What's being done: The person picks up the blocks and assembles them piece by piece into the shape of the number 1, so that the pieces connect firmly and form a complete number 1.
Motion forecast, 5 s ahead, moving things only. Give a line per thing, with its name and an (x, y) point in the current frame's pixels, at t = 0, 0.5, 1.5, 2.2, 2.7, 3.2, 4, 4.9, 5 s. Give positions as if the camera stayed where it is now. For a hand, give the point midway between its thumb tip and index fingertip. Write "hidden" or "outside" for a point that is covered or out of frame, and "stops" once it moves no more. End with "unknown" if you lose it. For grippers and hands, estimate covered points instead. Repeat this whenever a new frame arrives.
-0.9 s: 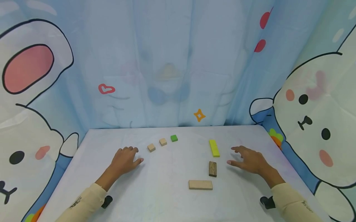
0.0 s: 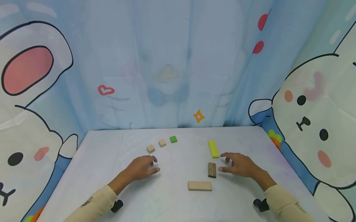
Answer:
light wooden plank block: (200, 186) (200, 186) (200, 186) (200, 185) (200, 185) (200, 186) (194, 183) (188, 181) (188, 180)
left hand: (169, 165) (179, 170) (195, 178) (200, 183) (201, 184) (201, 183) (195, 181) (190, 178) (190, 178)
right hand: (228, 162) (223, 164) (219, 166) (220, 168) stops

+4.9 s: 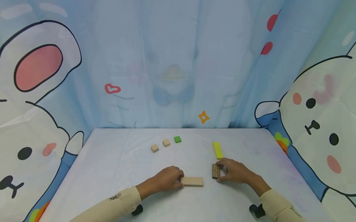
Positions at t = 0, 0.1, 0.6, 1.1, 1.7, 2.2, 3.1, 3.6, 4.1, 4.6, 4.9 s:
dark brown wooden block: (216, 171) (216, 171) (216, 171) (215, 171) (212, 167) (206, 165) (197, 166) (193, 168) (191, 168) stops
right hand: (225, 171) (225, 171) (224, 170) (224, 170) (221, 166) (215, 164) (206, 165) (203, 166) (200, 167) stops

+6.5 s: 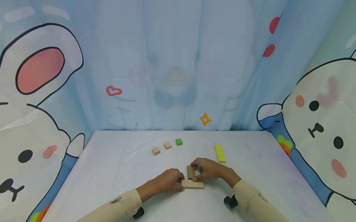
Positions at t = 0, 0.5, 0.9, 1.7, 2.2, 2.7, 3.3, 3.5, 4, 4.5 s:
right hand: (201, 171) (201, 171) (201, 171) (202, 169) (206, 164) (212, 156) (222, 149) (225, 149) (229, 151) (230, 152)

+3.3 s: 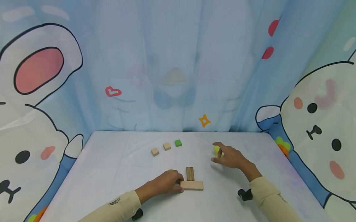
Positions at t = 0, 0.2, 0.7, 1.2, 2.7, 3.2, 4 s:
right hand: (221, 151) (224, 151) (228, 153) (229, 153) (226, 154) stops

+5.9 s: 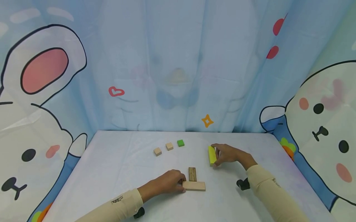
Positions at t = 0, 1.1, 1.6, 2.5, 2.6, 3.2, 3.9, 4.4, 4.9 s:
yellow rectangular block: (212, 155) (204, 157) (201, 157) (196, 157) (195, 157) (193, 157) stops
right hand: (221, 154) (212, 156) (209, 156) (204, 155) (204, 155) (202, 156) stops

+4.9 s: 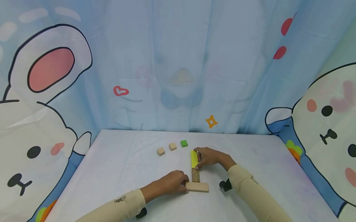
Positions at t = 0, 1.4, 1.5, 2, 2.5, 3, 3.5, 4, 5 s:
right hand: (204, 158) (203, 152) (202, 150) (198, 144) (196, 142) (195, 142) (194, 142) (194, 143) (197, 145)

